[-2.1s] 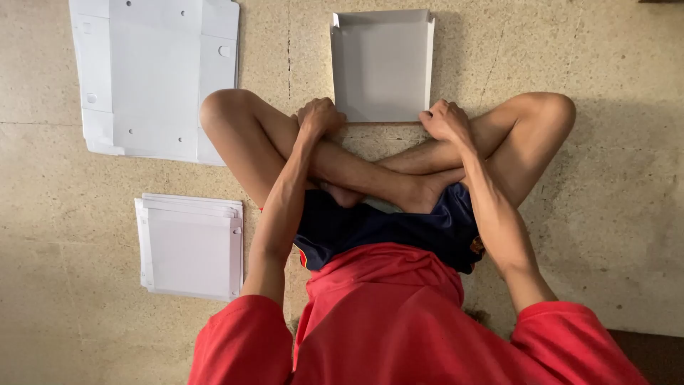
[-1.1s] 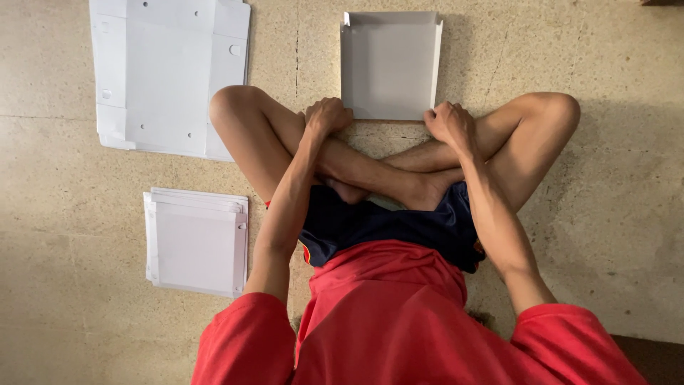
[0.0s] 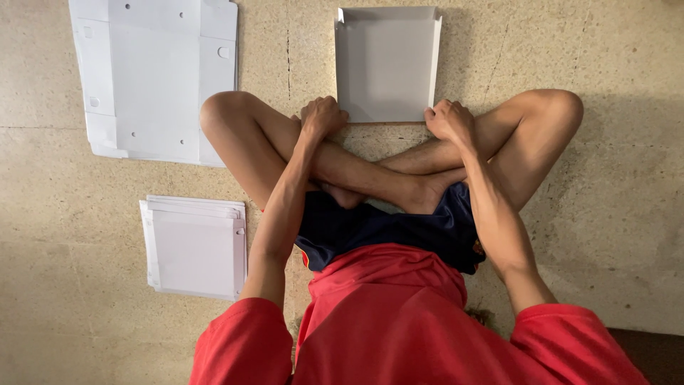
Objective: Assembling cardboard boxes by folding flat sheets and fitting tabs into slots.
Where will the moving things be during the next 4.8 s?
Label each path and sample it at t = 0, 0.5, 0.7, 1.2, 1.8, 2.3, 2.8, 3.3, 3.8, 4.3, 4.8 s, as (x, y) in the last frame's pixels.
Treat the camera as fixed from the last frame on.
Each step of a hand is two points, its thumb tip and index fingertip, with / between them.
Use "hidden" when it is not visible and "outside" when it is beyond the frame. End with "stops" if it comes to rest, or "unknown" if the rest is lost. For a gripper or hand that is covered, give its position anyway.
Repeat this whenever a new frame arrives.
gray and white cardboard box lid: (386, 66) (387, 62) (388, 61) (388, 63) (387, 63) (389, 74) (383, 86) (385, 83) (389, 85) stops
left hand: (344, 114)/(331, 117) (341, 51)/(323, 42) (335, 36)/(328, 16) (337, 61)/(335, 25) (337, 44)/outside (344, 36)/(342, 21) (341, 46)/(341, 28) (344, 36)/(346, 20) (350, 44)/(355, 36) (342, 38)/(352, 32) (344, 48)/(354, 38)
right hand: (428, 108)/(438, 118) (437, 65)/(447, 73) (431, 35)/(441, 20) (430, 36)/(434, 18) (429, 24)/outside (431, 25)/(435, 21) (436, 40)/(422, 37) (437, 35)/(424, 29) (437, 41)/(425, 33) stops

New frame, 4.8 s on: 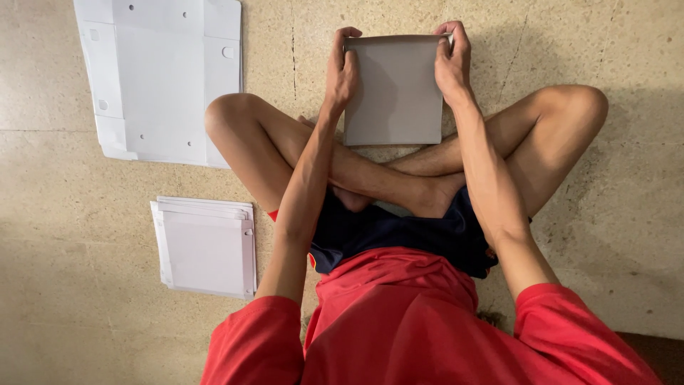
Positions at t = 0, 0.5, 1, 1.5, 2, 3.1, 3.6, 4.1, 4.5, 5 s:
left hand: (350, 50)/(360, 39) (346, 47)/(357, 42) (341, 47)/(353, 40) (341, 47)/(350, 38) (338, 49)/(343, 39) (334, 53)/(335, 46) (338, 61)/(335, 50) (411, 37)/(404, 34) (438, 40)/(435, 43) (430, 45)/(434, 40)

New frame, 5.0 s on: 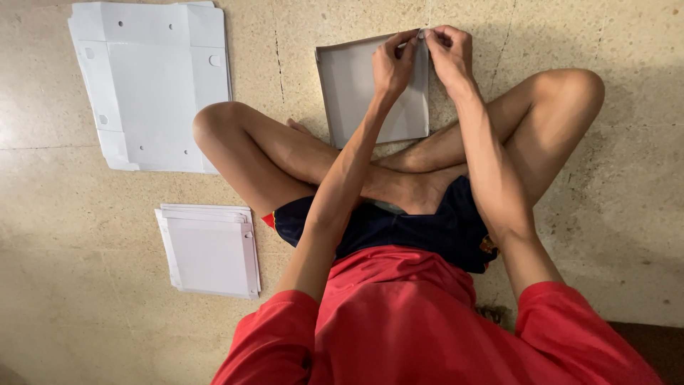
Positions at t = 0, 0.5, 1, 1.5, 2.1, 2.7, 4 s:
left hand: (414, 40)/(419, 34) (417, 44)/(422, 43) (414, 45)/(420, 37) (417, 48)/(422, 38) (416, 46)/(420, 38) (416, 38)/(411, 39) (329, 63)/(305, 48)

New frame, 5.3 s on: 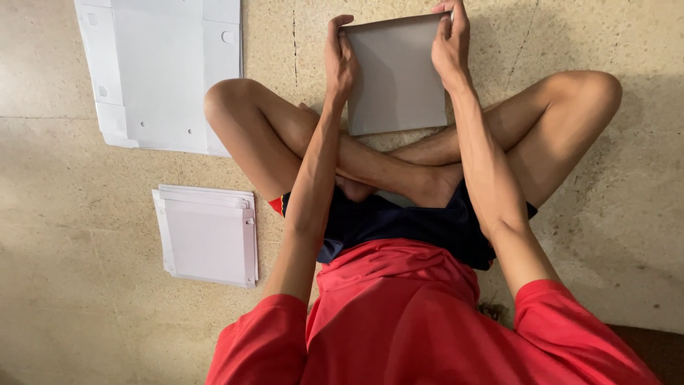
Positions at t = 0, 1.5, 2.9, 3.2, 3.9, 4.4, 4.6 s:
gray and white cardboard box lid: (397, 76) (395, 77) (410, 45) (411, 43) (413, 37) (383, 59) (380, 58)
right hand: (450, 20)/(436, 14) (439, 22)/(439, 14) (464, 70)/(478, 64) (486, 73)/(500, 50) (477, 72)/(470, 60) (425, 89)/(432, 90) (423, 95)/(429, 94)

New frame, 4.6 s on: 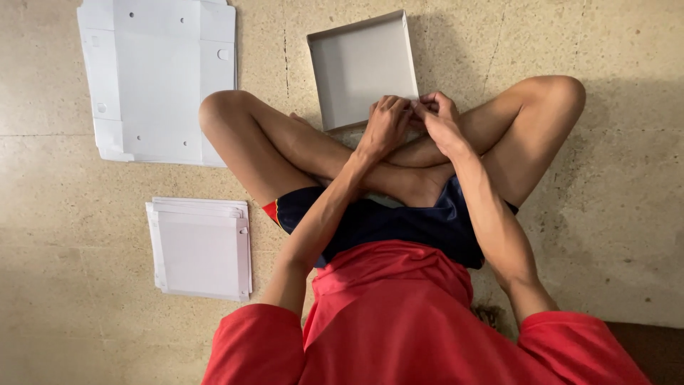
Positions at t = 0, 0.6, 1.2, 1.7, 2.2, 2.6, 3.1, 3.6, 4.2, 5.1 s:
gray and white cardboard box lid: (363, 72) (361, 64) (358, 60) (356, 60) (356, 60) (354, 62) (357, 62) (363, 61) (379, 67) (381, 65)
left hand: (409, 114)/(409, 106) (398, 104)/(406, 104) (397, 102)/(402, 100) (398, 103)/(401, 96) (400, 105)/(403, 97) (398, 106)/(401, 98) (398, 102)/(400, 94) (373, 94)/(364, 86) (339, 115)/(331, 121) (339, 112)/(331, 116)
right hand: (404, 103)/(411, 103) (414, 92)/(412, 97) (407, 95)/(407, 99) (406, 94)/(405, 98) (408, 94)/(405, 101) (408, 98)/(403, 104) (409, 102)/(410, 105) (409, 105)/(414, 110) (423, 109)/(431, 119) (425, 105)/(433, 115)

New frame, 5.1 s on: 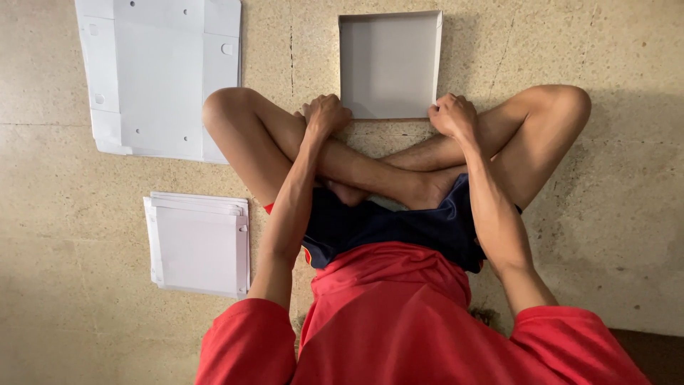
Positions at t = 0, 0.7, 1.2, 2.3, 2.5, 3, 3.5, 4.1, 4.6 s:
gray and white cardboard box lid: (389, 66) (389, 66) (390, 66) (390, 60) (391, 56) (391, 49) (391, 45) (392, 52) (390, 68)
left hand: (345, 112)/(336, 116) (348, 112)/(336, 116) (346, 112)/(336, 114) (346, 107)/(337, 115) (350, 95)/(339, 112) (359, 107)/(342, 85) (345, 93)/(344, 99) (344, 94)/(340, 102) (348, 115)/(339, 121)
right hand: (432, 109)/(439, 119) (433, 111)/(441, 122) (433, 108)/(441, 121) (434, 104)/(439, 115) (434, 97)/(440, 112) (428, 106)/(442, 81) (428, 90)/(437, 98) (431, 87)/(442, 97) (434, 112)/(442, 120)

